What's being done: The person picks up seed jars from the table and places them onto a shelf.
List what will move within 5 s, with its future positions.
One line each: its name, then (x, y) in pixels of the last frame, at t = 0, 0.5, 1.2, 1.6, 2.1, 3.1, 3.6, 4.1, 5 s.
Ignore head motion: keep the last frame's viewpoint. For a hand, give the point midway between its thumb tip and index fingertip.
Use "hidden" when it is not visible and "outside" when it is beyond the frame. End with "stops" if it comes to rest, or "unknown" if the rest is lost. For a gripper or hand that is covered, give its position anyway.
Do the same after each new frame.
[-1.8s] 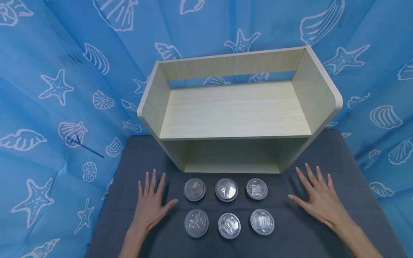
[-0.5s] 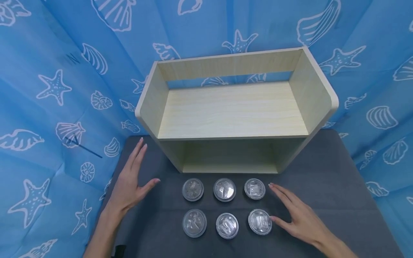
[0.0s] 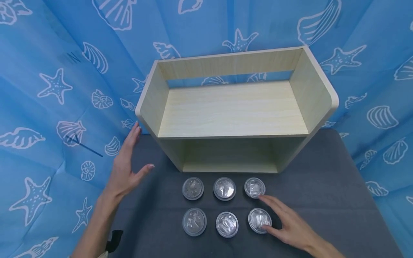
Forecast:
clear plastic seed jar: (259, 221) (259, 221) (259, 221) (259, 220) (259, 213) (251, 194) (245, 184) (235, 174) (212, 146)
left hand: (150, 146) (148, 134) (148, 121) (147, 114) (144, 105) (146, 100) stops
right hand: (264, 211) (259, 218) (260, 220) (259, 220) (258, 213) (251, 193) (245, 184) (234, 173) (212, 146)

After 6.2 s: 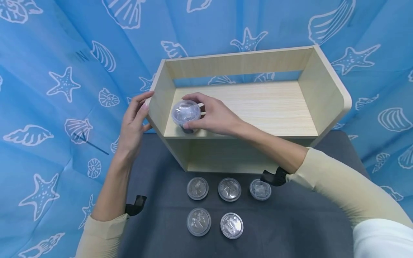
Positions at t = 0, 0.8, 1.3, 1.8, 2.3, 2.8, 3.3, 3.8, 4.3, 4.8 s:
right hand: (187, 112) (181, 107) (185, 108) (194, 111) (208, 119) (223, 129) (239, 140) (253, 151) (259, 163) (262, 170)

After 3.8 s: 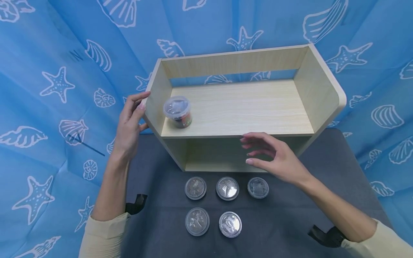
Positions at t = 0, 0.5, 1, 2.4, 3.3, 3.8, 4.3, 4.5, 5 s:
clear plastic seed jar: (258, 188) (258, 188) (258, 188) (258, 188) (259, 187) (259, 188) (260, 185) (261, 183) (261, 177)
right hand: (250, 150) (257, 162) (259, 168) (258, 183) (258, 187) (258, 187) (260, 184) (260, 182) (261, 175)

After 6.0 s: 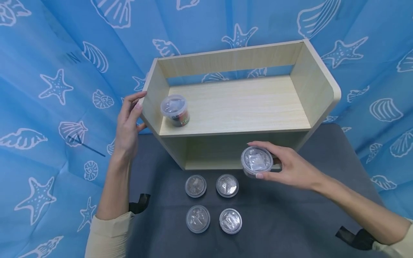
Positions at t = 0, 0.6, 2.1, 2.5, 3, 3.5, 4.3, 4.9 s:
clear plastic seed jar: (257, 161) (255, 148) (232, 103) (228, 100) stops
right hand: (257, 159) (255, 145) (232, 98) (229, 95) (228, 94) (230, 94) (247, 106) (254, 130)

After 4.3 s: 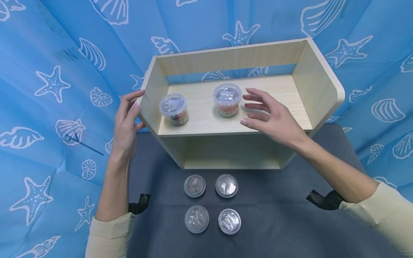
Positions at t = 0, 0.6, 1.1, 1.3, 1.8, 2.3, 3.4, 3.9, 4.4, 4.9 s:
right hand: (248, 106) (255, 130) (255, 154) (254, 163) (246, 183) (241, 197) (233, 216) (231, 221) (230, 221) (233, 217)

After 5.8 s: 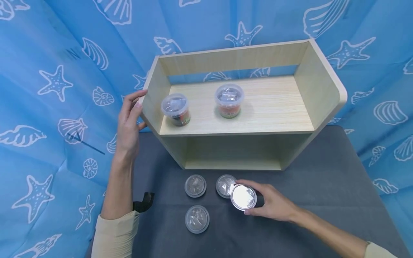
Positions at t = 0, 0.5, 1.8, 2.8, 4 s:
clear plastic seed jar: (243, 197) (251, 186) (267, 151) (273, 111) (273, 97)
right hand: (244, 197) (251, 185) (268, 149) (276, 105) (280, 89)

